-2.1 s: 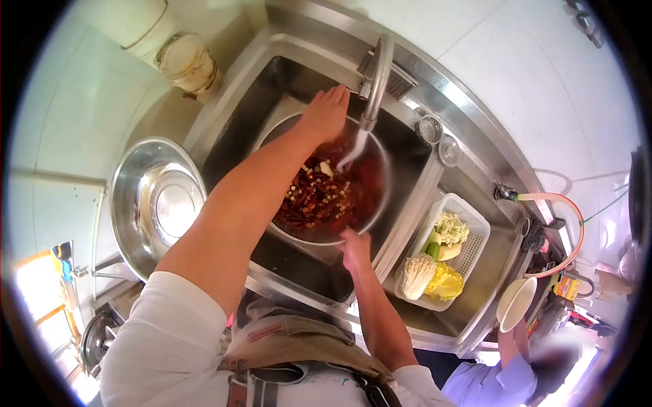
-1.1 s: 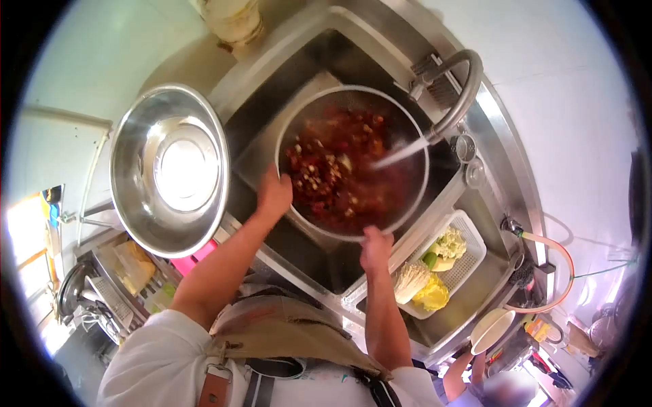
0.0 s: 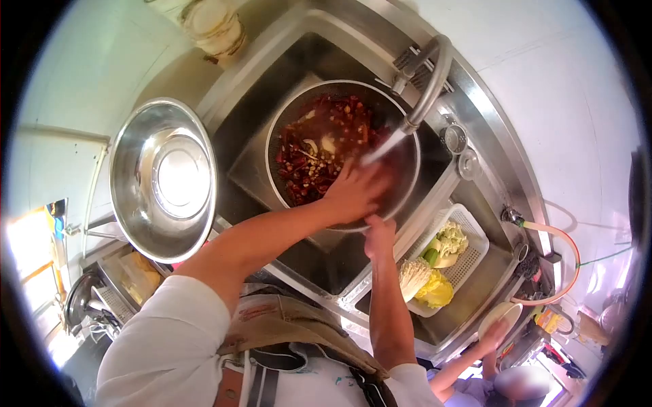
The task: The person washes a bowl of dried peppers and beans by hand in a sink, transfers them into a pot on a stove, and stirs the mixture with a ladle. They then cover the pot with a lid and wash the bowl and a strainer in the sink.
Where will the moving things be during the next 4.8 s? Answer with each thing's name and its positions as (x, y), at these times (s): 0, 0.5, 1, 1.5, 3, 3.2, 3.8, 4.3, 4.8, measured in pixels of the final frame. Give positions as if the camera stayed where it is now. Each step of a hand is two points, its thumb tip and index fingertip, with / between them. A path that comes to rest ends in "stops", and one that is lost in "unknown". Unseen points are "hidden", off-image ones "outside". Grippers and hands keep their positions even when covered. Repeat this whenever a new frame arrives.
perforated steel colander: (342, 155) (351, 163) (356, 174) (362, 169) (351, 187) (355, 178) (352, 192) (332, 196) (320, 217)
dried red peppers and spices: (328, 148) (335, 157) (348, 183) (357, 178) (342, 193) (346, 185) (340, 199) (323, 199) (313, 222)
faucet lever handle: (386, 84) (386, 84) (386, 84) (386, 84) (386, 84) (386, 84) (399, 94) (394, 86) (394, 86)
left hand: (377, 206)/(387, 180) (365, 191)/(366, 166) (391, 160)/(384, 141) (353, 160)/(345, 133) (381, 131)/(377, 131) (385, 96)/(382, 96) (406, 88)/(402, 93) (185, 143)/(172, 137) (147, 238)/(149, 228)
right hand: (369, 219)/(371, 212) (382, 222)/(383, 218) (382, 236)/(383, 232) (379, 236)/(381, 228) (360, 246)/(361, 242) (367, 241)/(368, 237) (367, 252)/(368, 245) (363, 258)/(366, 251) (353, 283)/(352, 273)

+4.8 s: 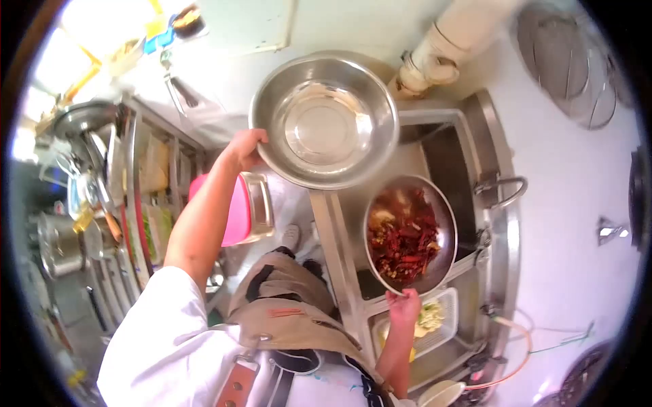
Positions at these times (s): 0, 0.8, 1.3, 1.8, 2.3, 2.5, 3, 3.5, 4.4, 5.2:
perforated steel colander: (411, 235) (361, 316) outside outside outside outside hidden hidden hidden hidden
large steel basin: (324, 122) (292, 361) hidden outside outside outside (59, 332) hidden hidden hidden
dried red peppers and spices: (402, 236) (372, 241) outside outside outside (140, 406) (67, 319) (43, 260) (23, 195) hidden
left hand: (272, 145)/(273, 140) (264, 383)/(259, 362) unknown
right hand: (406, 292)/(405, 286) (450, 368)/(449, 366) unknown

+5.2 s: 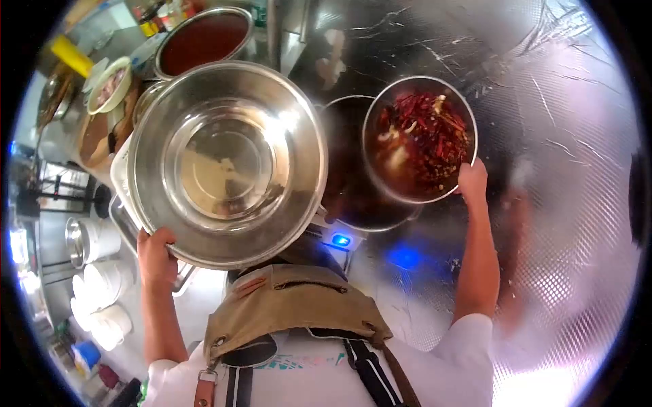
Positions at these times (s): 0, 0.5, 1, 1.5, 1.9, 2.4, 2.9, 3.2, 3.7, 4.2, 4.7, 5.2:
perforated steel colander: (420, 139) (379, 144) (379, 142) (385, 153) (379, 153) (384, 148) (386, 149) (387, 147) (400, 145) (398, 134) stops
large steel basin: (227, 165) (146, 188) (98, 190) (62, 200) (83, 166) (85, 156) (85, 155) (83, 156) (79, 159) (83, 156) stops
dried red peppers and spices: (422, 142) (372, 158) (341, 168) stops
left hand: (168, 236)/(164, 226) (127, 279)/(123, 273) (88, 262)/(86, 257) (71, 249)/(71, 241) (83, 205)/(85, 200) (85, 180)/(90, 177) (83, 184)/(88, 181) (81, 185)/(88, 183) (73, 196)/(74, 199) (346, 114)/(347, 90) (345, 104)/(346, 102) (349, 109)/(354, 95)
right hand: (467, 164)/(465, 162) (417, 139)/(419, 117) (406, 144)/(424, 127) (435, 155)/(437, 131) (436, 155)/(441, 134) (442, 159)/(451, 136) (444, 160)/(453, 135) (445, 158)/(452, 133) (460, 164)/(467, 138) (459, 147)/(459, 128) (370, 115)/(383, 99) (358, 142)/(361, 132)

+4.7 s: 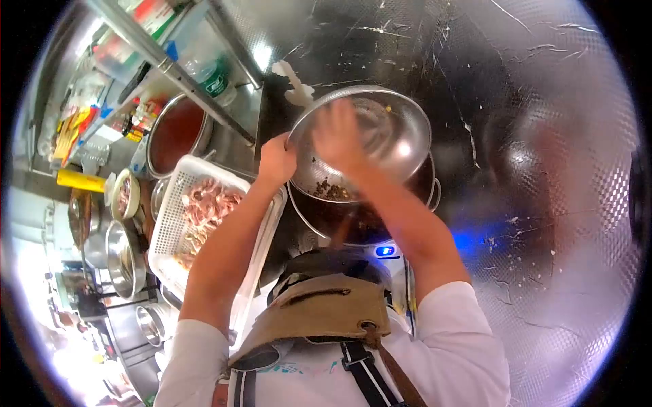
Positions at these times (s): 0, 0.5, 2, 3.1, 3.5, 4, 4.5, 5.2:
perforated steel colander: (360, 143) (364, 140) (366, 136) (386, 150) (378, 137) (370, 142) (371, 139) (356, 134)
left hand: (290, 140)/(294, 136) (299, 142)/(299, 125) (300, 147)/(298, 127) (314, 154)/(321, 130) (304, 144)/(312, 118) (300, 145)/(308, 119) (302, 147)/(306, 122) (286, 144)/(287, 122)
right hand: (323, 135)/(328, 112) (340, 160)/(339, 149) (356, 166)/(369, 150) (333, 165)/(333, 157) (343, 162)/(344, 153) (357, 168)/(358, 164) (345, 183)/(347, 176) (343, 182)/(343, 176)

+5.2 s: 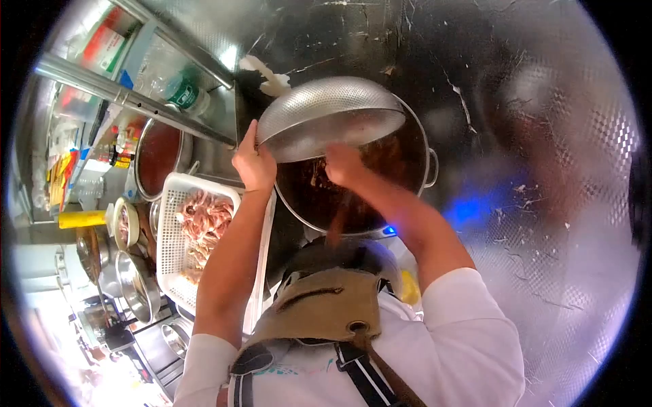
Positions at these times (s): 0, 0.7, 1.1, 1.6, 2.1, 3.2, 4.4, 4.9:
perforated steel colander: (331, 119) (346, 112) (346, 119) (342, 120) (333, 102) (335, 113) (333, 117) (298, 111)
left hand: (259, 145)/(254, 121) (269, 127)/(265, 109) (270, 129)/(266, 115) (263, 131)/(261, 119) (254, 133)/(251, 114) (260, 141)/(254, 124) (257, 145)/(252, 124) (235, 152)/(226, 131)
right hand: (332, 169)/(331, 163) (330, 132)/(330, 122) (325, 118)/(324, 107) (349, 92)/(339, 93) (345, 129)/(352, 106) (319, 131)/(319, 104) (299, 171)/(291, 142) (334, 156)/(328, 135)

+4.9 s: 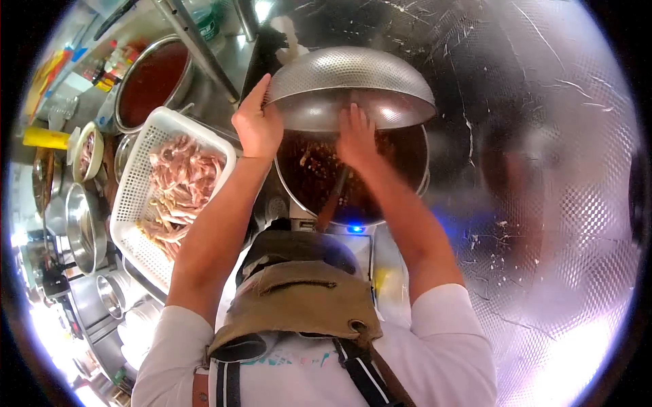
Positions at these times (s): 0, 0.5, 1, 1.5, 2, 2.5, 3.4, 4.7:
perforated steel colander: (351, 90) (299, 74) (252, 81) (257, 82) (265, 79) (273, 92) (295, 85) (292, 87)
long ladle with wooden handle: (337, 189) (329, 182) (348, 184) (369, 173) (356, 206) (380, 171) (380, 187) (385, 158)
left hand: (266, 104)/(267, 78) (217, 116)/(212, 99) (174, 137)/(180, 135) (179, 132)/(185, 131) (189, 126)/(191, 123) (188, 127)/(193, 130) (205, 110)/(206, 107) (213, 102)/(212, 97)
right hand: (343, 143)/(344, 121) (330, 190)/(335, 193) (375, 201)/(376, 204) (426, 223)/(426, 207) (406, 249)/(409, 250) (425, 229)/(424, 201) (449, 248)/(437, 222) (428, 216)/(425, 189)

